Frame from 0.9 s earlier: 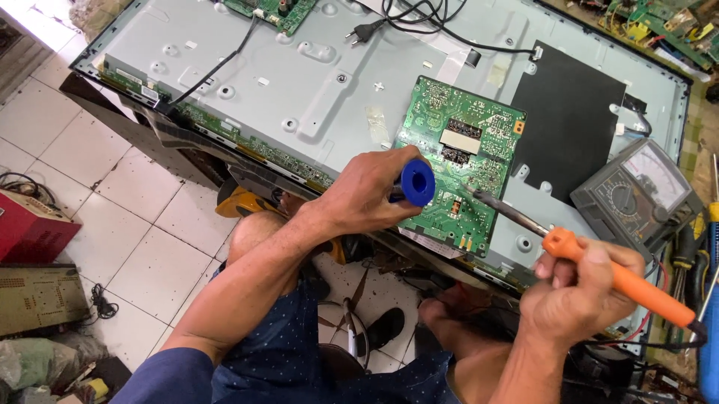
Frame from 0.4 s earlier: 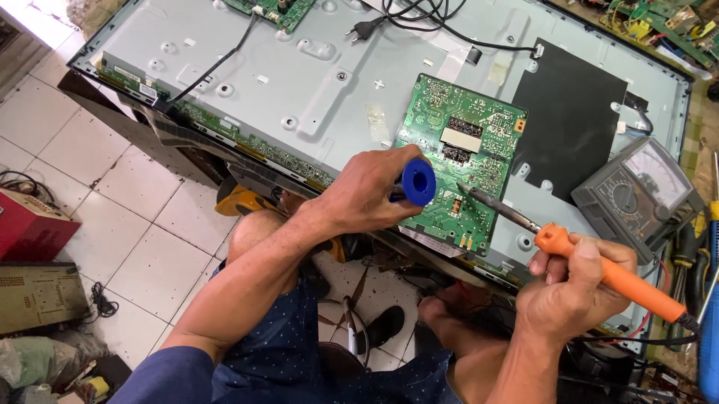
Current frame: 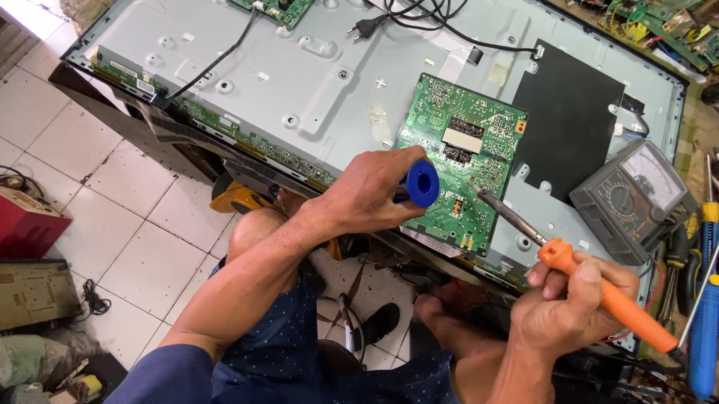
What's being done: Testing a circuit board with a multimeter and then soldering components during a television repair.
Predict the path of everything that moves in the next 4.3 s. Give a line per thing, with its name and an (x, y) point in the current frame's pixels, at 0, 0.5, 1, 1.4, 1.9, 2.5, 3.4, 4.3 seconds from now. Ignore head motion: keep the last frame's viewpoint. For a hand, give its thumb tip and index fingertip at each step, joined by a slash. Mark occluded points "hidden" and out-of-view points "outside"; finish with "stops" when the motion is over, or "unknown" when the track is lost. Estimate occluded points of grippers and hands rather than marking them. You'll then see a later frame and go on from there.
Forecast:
orange-handled soldering iron: (573, 269) (529, 278) (525, 281) (524, 279) (541, 288) (530, 281) (537, 284) (531, 281)
right hand: (586, 267)/(580, 270) (538, 284)/(540, 283) (533, 288)/(538, 285) (530, 284)/(537, 283) (549, 294)/(547, 291) (537, 287)/(536, 284) (546, 289)/(548, 288) (542, 287)/(539, 284)

